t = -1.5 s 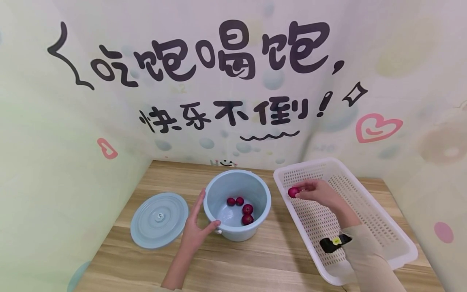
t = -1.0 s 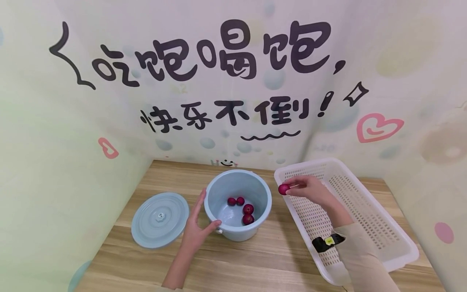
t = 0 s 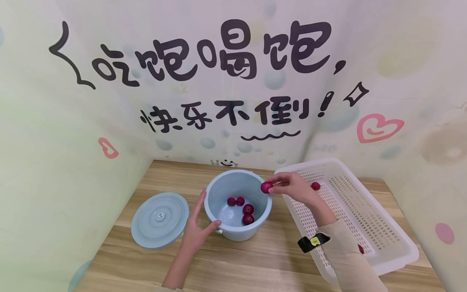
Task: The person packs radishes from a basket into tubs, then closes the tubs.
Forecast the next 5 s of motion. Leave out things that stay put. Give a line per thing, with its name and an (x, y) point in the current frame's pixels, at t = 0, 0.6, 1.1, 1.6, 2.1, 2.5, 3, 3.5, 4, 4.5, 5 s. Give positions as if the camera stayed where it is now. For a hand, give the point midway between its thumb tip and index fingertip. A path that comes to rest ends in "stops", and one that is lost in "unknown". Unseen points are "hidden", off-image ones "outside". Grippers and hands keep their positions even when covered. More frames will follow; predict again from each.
red radish: (266, 187) (257, 190) (239, 210) stops
right hand: (266, 186) (258, 187) (257, 187) (263, 184) (270, 182) (277, 183) (286, 182) (291, 183) (294, 184) stops

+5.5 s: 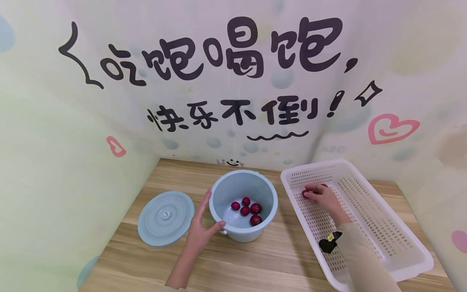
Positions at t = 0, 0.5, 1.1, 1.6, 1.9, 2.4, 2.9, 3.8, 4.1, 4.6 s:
red radish: (306, 194) (305, 198) (304, 190) (301, 185) (297, 183) (290, 181) (281, 182) (249, 203) stops
right hand: (303, 191) (303, 195) (303, 187) (300, 183) (297, 181) (289, 179) (280, 179) (272, 183) (285, 178) (307, 172)

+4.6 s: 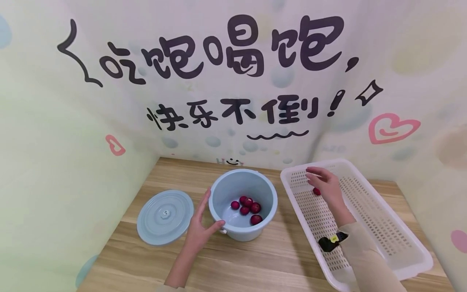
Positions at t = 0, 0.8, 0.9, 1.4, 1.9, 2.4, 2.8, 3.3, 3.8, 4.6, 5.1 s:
red radish: (317, 191) (317, 190) (317, 191) (317, 191) (316, 190) (311, 183) (304, 181) (293, 180) (280, 182) (260, 192) (235, 224)
right hand: (307, 171) (314, 187) (314, 189) (315, 191) (315, 188) (312, 181) (306, 177) (295, 176) (283, 177) (267, 183) (268, 180)

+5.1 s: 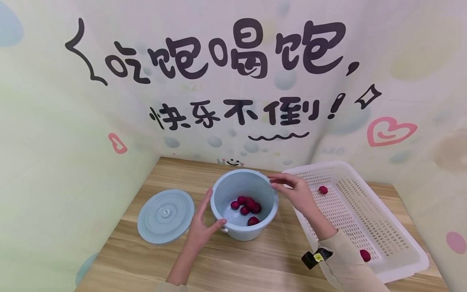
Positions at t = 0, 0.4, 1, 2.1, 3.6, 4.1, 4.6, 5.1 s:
red radish: (323, 190) (323, 190) (323, 190) (323, 190) (323, 189) (324, 191) (321, 184) (311, 178)
right hand: (269, 180) (277, 174) (289, 168) (321, 168) (323, 188) (323, 189) (320, 182) (310, 176)

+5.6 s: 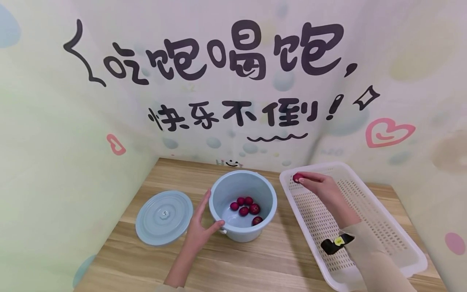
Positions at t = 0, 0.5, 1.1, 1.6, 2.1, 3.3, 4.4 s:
red radish: (298, 178) (286, 182) (271, 188) (238, 222) stops
red radish: hidden hidden hidden hidden (363, 256) (363, 256) (353, 252)
right hand: (297, 176) (285, 181) (271, 186) (282, 184) (313, 186) (348, 238) (348, 248)

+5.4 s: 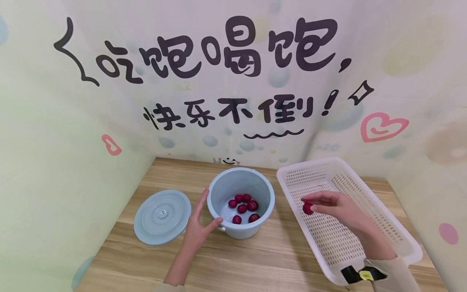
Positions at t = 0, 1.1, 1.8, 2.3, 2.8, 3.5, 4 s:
red radish: (308, 208) (220, 210) (220, 210) (220, 210) (220, 210) (220, 210) hidden
round light blue lid: (162, 216) (162, 216) (162, 216) (162, 216) (161, 216) (157, 198) hidden
left hand: (215, 203) (206, 200) (164, 199) (149, 208) (141, 211) (122, 199) unknown
right hand: (306, 203) (229, 191) (174, 210) (183, 221) (180, 223) (187, 211) unknown

